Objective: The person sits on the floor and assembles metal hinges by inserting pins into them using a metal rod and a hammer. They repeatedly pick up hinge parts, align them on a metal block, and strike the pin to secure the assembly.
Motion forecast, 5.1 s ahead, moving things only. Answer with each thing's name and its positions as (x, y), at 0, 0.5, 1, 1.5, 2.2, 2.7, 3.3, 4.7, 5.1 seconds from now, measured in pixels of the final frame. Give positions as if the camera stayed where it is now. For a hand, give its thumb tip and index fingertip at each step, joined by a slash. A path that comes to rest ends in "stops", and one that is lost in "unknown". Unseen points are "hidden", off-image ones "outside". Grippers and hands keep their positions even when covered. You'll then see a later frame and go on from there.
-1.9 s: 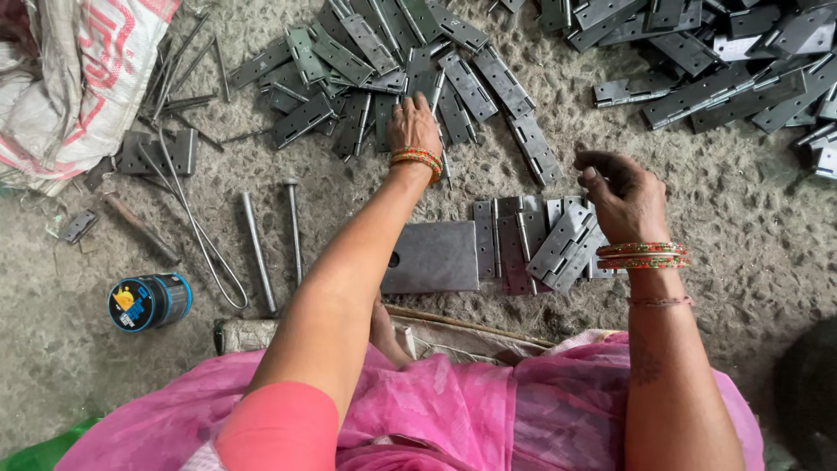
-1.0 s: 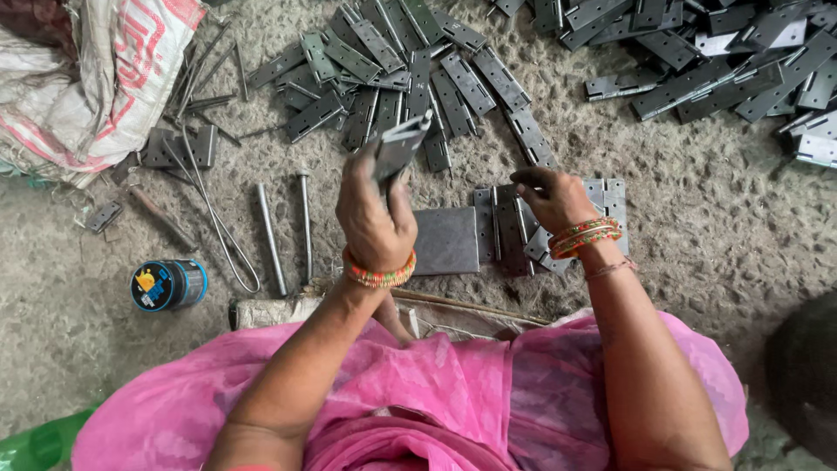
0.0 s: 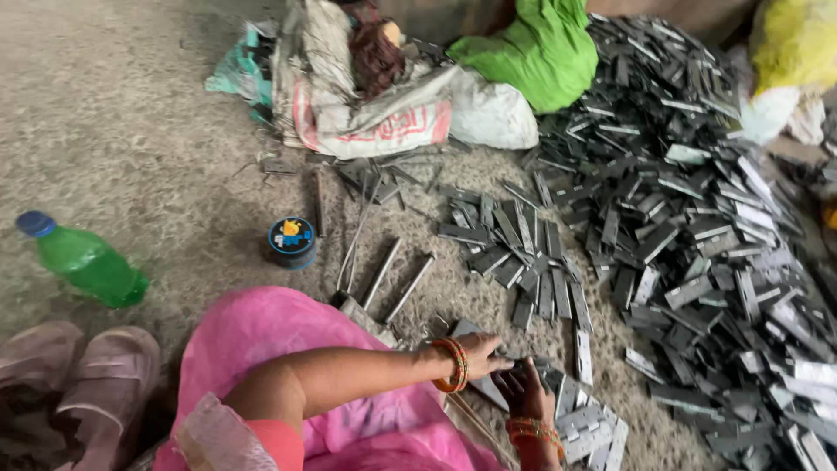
steel butt hinge: (514, 365) (526, 312) (526, 328) (531, 325) (503, 349) (474, 355) (475, 355) (493, 388) (503, 384)
long steel bolt with head: (409, 288) (409, 288) (409, 288) (409, 288) (409, 288) (412, 287) (436, 247) (459, 361) (443, 339)
left hand: (513, 365)/(494, 348) (502, 318)/(484, 326) (497, 319)/(492, 326) (493, 340)/(495, 334) (493, 360)/(487, 348) (404, 300)/(401, 291) (436, 261)/(428, 279) (440, 359)/(429, 354) (427, 345)/(412, 341)
right hand: (531, 360)/(517, 365) (523, 310)/(518, 309) (525, 325)/(520, 315) (528, 323)/(529, 301) (517, 357)/(522, 343) (483, 358)/(489, 346) (484, 369)/(491, 364) (493, 397)/(512, 401) (513, 392)/(520, 386)

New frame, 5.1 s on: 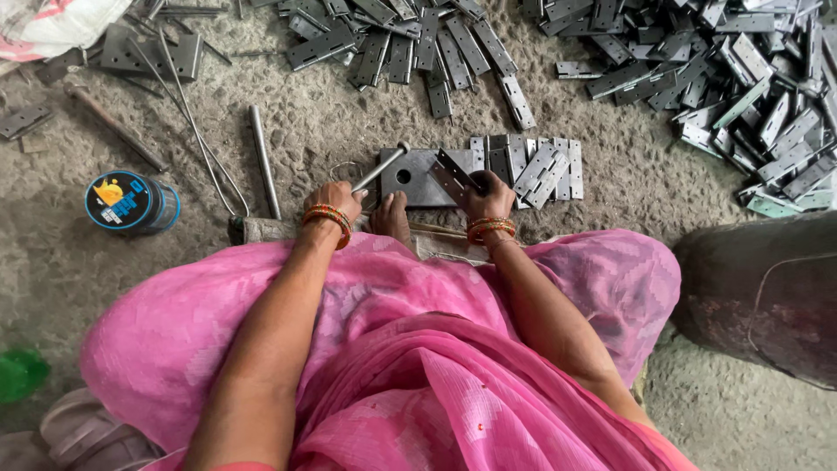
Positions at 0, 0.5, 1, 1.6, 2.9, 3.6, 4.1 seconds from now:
steel butt hinge: (454, 177) (445, 155) (457, 157) (446, 162) (465, 163) (533, 160) (533, 160)
steel butt hinge: (320, 47) (320, 47) (320, 47) (320, 47) (320, 47) (320, 47) (337, 35)
long steel bolt with head: (375, 173) (370, 150) (485, 91) (403, 47) (371, 132) (318, 121) (320, 152)
left hand: (363, 190)/(348, 194) (372, 157)/(358, 169) (435, 158)/(433, 124) (403, 137)/(397, 103) (365, 156)/(361, 163) (324, 146)/(316, 132) (326, 58)/(313, 29)
right hand: (466, 179)/(470, 169) (450, 132)/(460, 110) (435, 147)/(441, 130) (434, 157)/(437, 142) (461, 137)/(463, 129) (547, 135)/(562, 120) (539, 126)/(544, 114)

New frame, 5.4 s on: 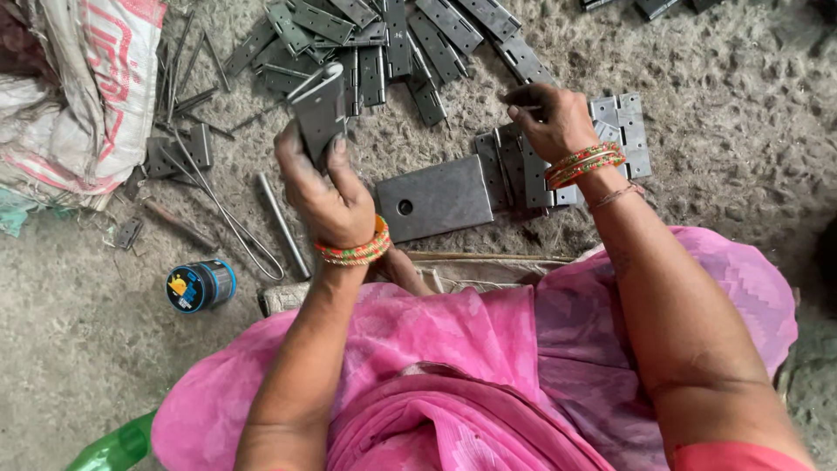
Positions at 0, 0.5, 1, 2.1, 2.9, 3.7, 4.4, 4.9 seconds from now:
steel butt hinge: (320, 115) (446, 183) (375, 139) (453, 164) (455, 167) (435, 185) stops
long steel bolt with head: (309, 216) (309, 216) (309, 216) (309, 216) (309, 216) (320, 202) (95, 234) (408, 188)
left hand: (338, 145)/(316, 127) (430, 215)/(426, 184) (394, 161)/(373, 151) (445, 195)/(431, 179) (360, 187)/(357, 180) (337, 214)/(317, 218) (249, 211)/(246, 192) (394, 222)/(385, 217)
right hand: (513, 108)/(508, 94) (500, 140)/(497, 129) (469, 175)/(472, 162) (453, 180)/(446, 155) (460, 197)/(467, 149) (455, 200)/(457, 183) (459, 206)/(478, 127) (459, 214)/(478, 143)

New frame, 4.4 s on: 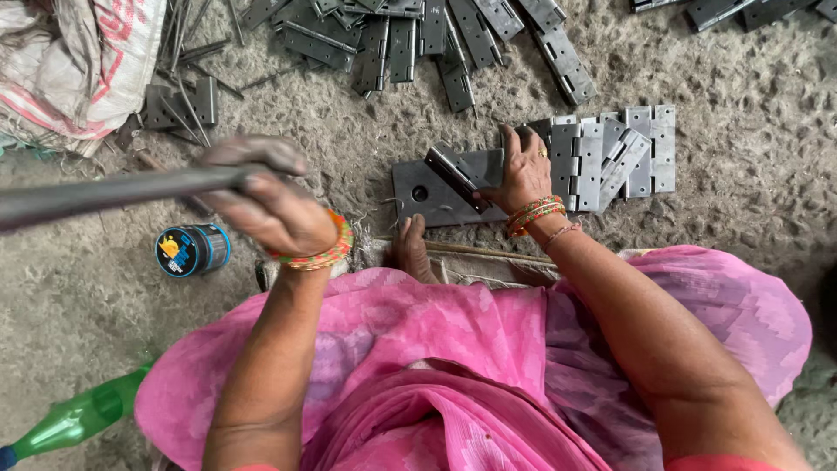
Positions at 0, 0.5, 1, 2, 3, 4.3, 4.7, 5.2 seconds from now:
steel butt hinge: (456, 179) (455, 181) (490, 139) (509, 143) (492, 186) (472, 174) (604, 140) (630, 135)
long steel bolt with head: (111, 192) (425, 176) (387, 113) (449, 155) (379, 211) (374, 188) (312, 193) (315, 161)
left hand: (274, 183)/(271, 162) (404, 208)/(396, 202) (398, 152)/(387, 132) (447, 166)/(445, 149) (399, 200)/(396, 199) (391, 184)/(390, 179) (342, 185)/(340, 189) (344, 173)/(334, 164)
right hand: (475, 200)/(506, 121) (471, 207)/(501, 137) (502, 169)/(522, 132) (511, 165)/(542, 152) (487, 201)/(498, 165) (473, 170)/(480, 149) (621, 133)/(630, 116) (622, 127)/(633, 117)

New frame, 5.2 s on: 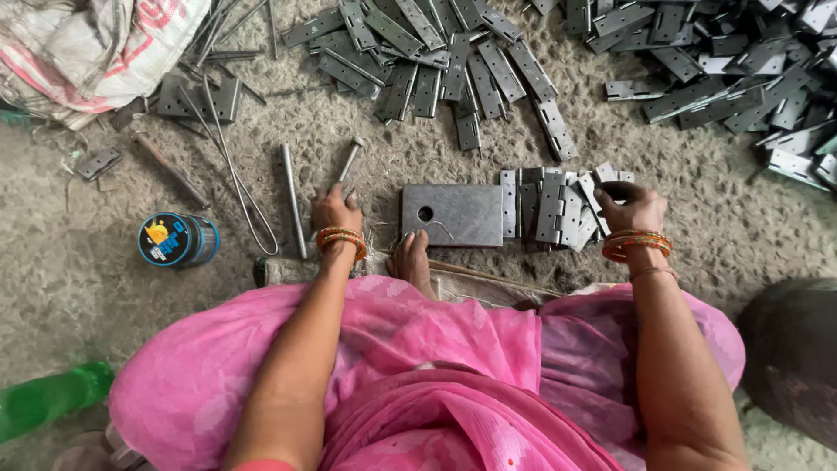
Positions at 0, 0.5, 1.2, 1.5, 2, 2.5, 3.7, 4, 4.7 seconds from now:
steel butt hinge: (603, 198) (621, 199) stops
steel butt hinge: (398, 90) (404, 83) (392, 134) (367, 124) (428, 186) (470, 224) (409, 185) (379, 116) (484, 214)
long steel bolt with head: (345, 171) (334, 190) stops
left hand: (351, 192)/(342, 182) (409, 100)/(391, 77) (399, 156)/(397, 144) (389, 146)/(360, 127) (431, 213)/(422, 196) (441, 235)/(474, 198) (405, 204)/(391, 196) (391, 158)/(370, 144) (461, 244)/(453, 228)
right hand: (596, 191)/(604, 185) (555, 187)/(558, 179) (531, 207)/(531, 195) (525, 208)/(526, 195) (479, 215)/(479, 201) (482, 232)/(473, 235) (493, 201)/(485, 203) (484, 206)/(479, 206) (488, 201)/(472, 203)

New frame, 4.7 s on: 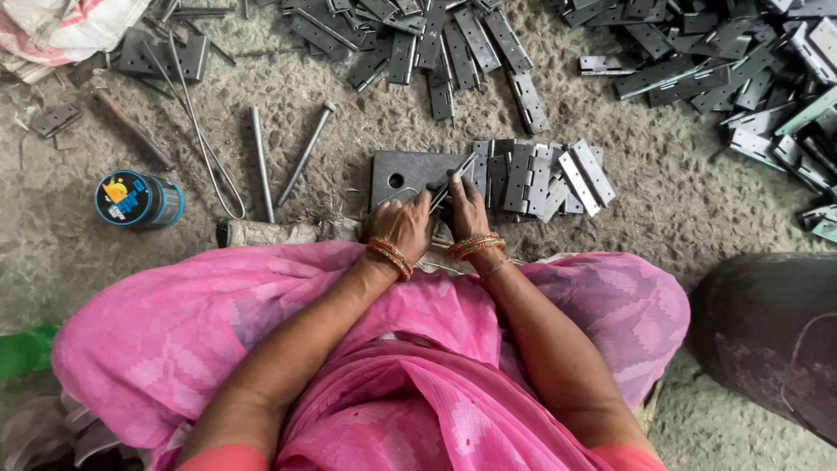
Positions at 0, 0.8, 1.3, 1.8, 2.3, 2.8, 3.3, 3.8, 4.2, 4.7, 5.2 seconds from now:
steel butt hinge: (451, 184) (466, 187) (481, 176) (423, 127) (414, 142) (407, 142) (405, 149) (405, 155) (408, 163) (415, 172) (415, 168)
plain thick steel rod: (262, 164) (262, 164) (262, 164) (266, 153) (264, 150) (288, 64) (370, 131) (381, 144) (351, 117) (399, 151) (375, 112)
left hand: (429, 214)/(422, 199) (454, 231)/(443, 192) (408, 202)/(394, 184) (278, 188)/(271, 188) (274, 186)/(267, 186) (297, 101)/(289, 104) (365, 161)/(359, 162) (374, 174)/(369, 171) (355, 143)/(351, 149) (376, 183)/(367, 184) (365, 157)/(361, 156)
right hand: (456, 172)/(442, 175) (476, 189)/(461, 197) (483, 169)/(474, 171) (424, 144)/(426, 114) (414, 144)/(404, 128) (405, 144)/(400, 128) (403, 149)/(400, 133) (406, 151)/(400, 137) (413, 164)/(415, 146) (423, 175)/(430, 164) (424, 179)/(428, 171)

